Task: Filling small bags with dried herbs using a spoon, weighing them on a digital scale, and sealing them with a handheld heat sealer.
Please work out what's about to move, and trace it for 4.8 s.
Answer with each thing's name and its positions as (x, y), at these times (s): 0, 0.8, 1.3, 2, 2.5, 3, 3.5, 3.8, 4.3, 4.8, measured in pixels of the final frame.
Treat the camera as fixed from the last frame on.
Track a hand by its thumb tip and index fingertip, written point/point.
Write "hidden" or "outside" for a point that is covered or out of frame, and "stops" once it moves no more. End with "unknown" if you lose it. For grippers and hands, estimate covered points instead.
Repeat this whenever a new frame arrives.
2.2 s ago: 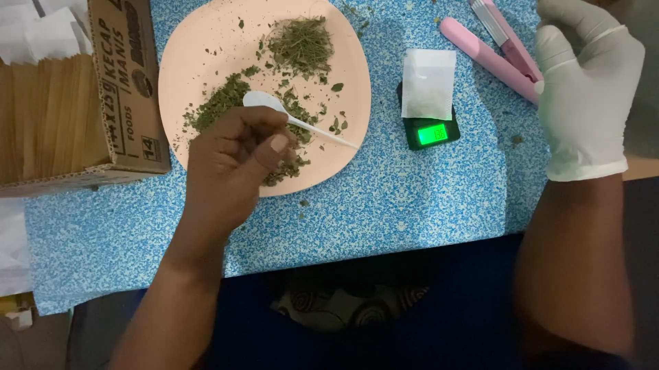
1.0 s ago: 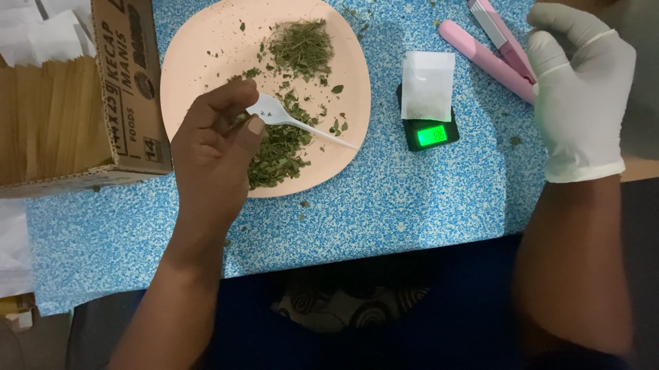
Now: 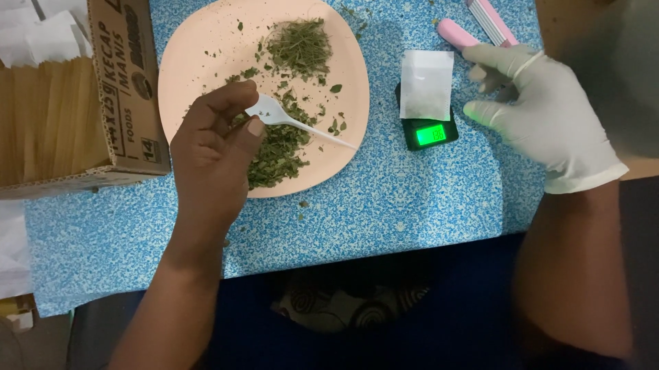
white drawstring tea bag: (426, 84) (426, 84) (426, 84) (425, 87) (393, 90) (313, 133) (259, 108) (260, 109) (263, 111) (265, 112)
left hand: (257, 124)/(247, 93) (258, 126)/(250, 97) (259, 126)/(251, 98) (260, 127)/(252, 97) (301, 142)/(296, 105) (305, 147)/(300, 150) (256, 127)/(247, 102) (256, 128)/(251, 105) (259, 132)/(250, 101) (261, 132)/(251, 99)
right hand: (477, 114)/(452, 36) (476, 110)/(456, 57) (476, 109)/(457, 56) (445, 57)/(441, 29) (426, 69)/(420, 33) (418, 77)/(417, 28) (461, 106)/(439, 75) (460, 105)/(438, 74) stops

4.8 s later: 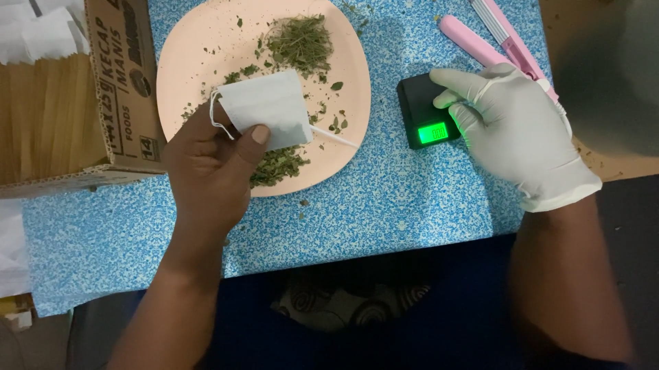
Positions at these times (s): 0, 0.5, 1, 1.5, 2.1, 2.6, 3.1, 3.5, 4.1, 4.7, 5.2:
white drawstring tea bag: (266, 110) (267, 111) (267, 110) (266, 112) (266, 112) (290, 121) (319, 130) (284, 122) (322, 130) (310, 147) (308, 149)
left hand: (262, 130)/(251, 96) (264, 131)/(253, 99) (263, 129)/(256, 98) (264, 131)/(253, 100) (263, 130)/(257, 100) (287, 138)/(282, 111) (311, 144)/(311, 139) (281, 136)/(256, 151) (300, 147)/(274, 125) (296, 145)/(282, 145) (326, 163)/(250, 75)
right hand: (458, 103)/(437, 74) (467, 111)/(435, 72) (468, 107)/(435, 71) (478, 113)/(454, 81) (470, 120)/(449, 87) (429, 123)/(409, 75) (345, 153)/(336, 117) (337, 171)/(318, 140) (345, 154)/(345, 134) (332, 165)/(325, 145) (331, 168)/(322, 148)

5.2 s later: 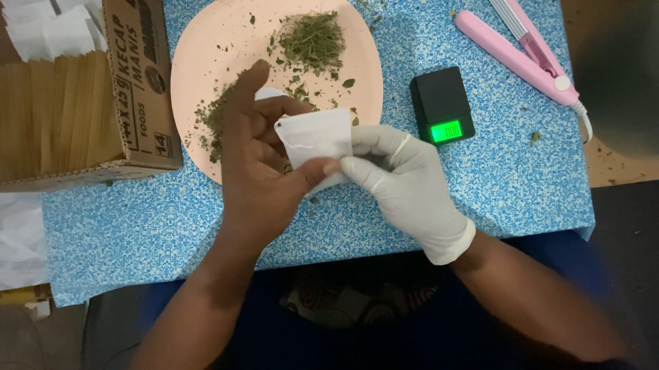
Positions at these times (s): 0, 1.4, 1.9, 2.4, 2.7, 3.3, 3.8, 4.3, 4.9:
white drawstring tea bag: (319, 146) (443, 81) (445, 81) (445, 81) (445, 81) (445, 81) (445, 81) (442, 86) (388, 87)
left hand: (337, 160)/(263, 70) (289, 139)/(263, 88) (287, 136)/(262, 87) (291, 137)/(266, 87) (289, 139)/(267, 91) (292, 140)/(270, 91) (293, 140)/(272, 93) (291, 138)/(267, 88) (275, 128)/(262, 86)
right hand: (342, 166)/(333, 145) (465, 90)/(474, 68) (531, 52)/(515, 43) (535, 50)/(519, 42) (532, 52)/(517, 43) (531, 52)/(517, 42) (530, 53)/(516, 43) (453, 49)/(422, 26) (409, 47)/(383, 41)

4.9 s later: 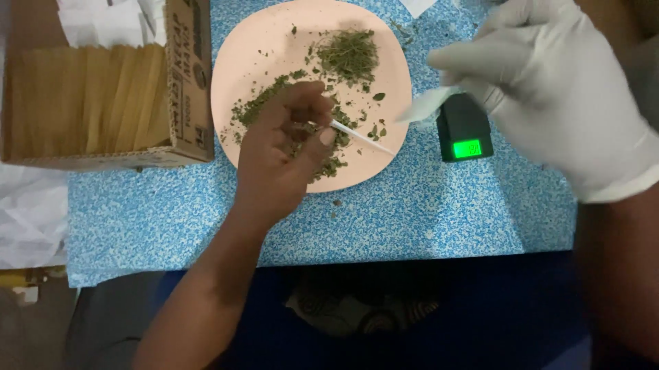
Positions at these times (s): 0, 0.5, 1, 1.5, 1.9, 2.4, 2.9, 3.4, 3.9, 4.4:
white drawstring tea bag: (430, 103) (314, 180) (311, 113) (313, 116) (337, 123) (345, 144) (349, 147) (349, 149) (350, 149) (353, 138)
pink handheld heat sealer: (535, 75) (535, 75) (525, 68) (530, 71) (440, 99) (389, 127) (388, 129) (386, 130) (386, 131) (391, 127)
left hand: (327, 130)/(321, 91) (309, 168)/(334, 149) (294, 108)/(297, 102) (300, 108)/(300, 102) (319, 120)/(321, 119) (336, 135)/(338, 131) (338, 137)/(338, 128) (340, 140)/(341, 131) (340, 139)/(343, 131) (335, 137)/(334, 122)
right hand: (454, 69)/(433, 62) (319, 122)/(290, 135) (520, 80)/(521, 41) (524, 96)/(541, 81) (419, 115)/(432, 137) (397, 150)/(396, 100) (393, 147)/(395, 108) (392, 150)/(392, 110) (392, 147)/(392, 114) (398, 140)/(396, 113)

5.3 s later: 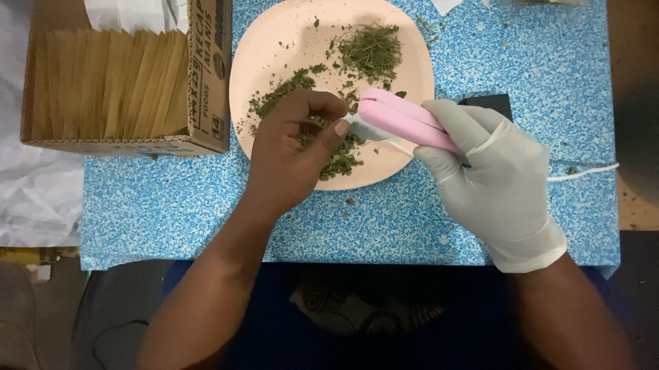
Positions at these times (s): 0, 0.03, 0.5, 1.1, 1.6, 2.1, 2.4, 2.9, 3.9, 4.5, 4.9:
left hand: (343, 122)/(344, 109) (344, 123)/(345, 109) (354, 138)/(352, 114) (357, 139)/(357, 118) (359, 142)/(358, 121) (359, 144)/(358, 118) (358, 143)/(358, 121) (359, 146)/(359, 119) stops

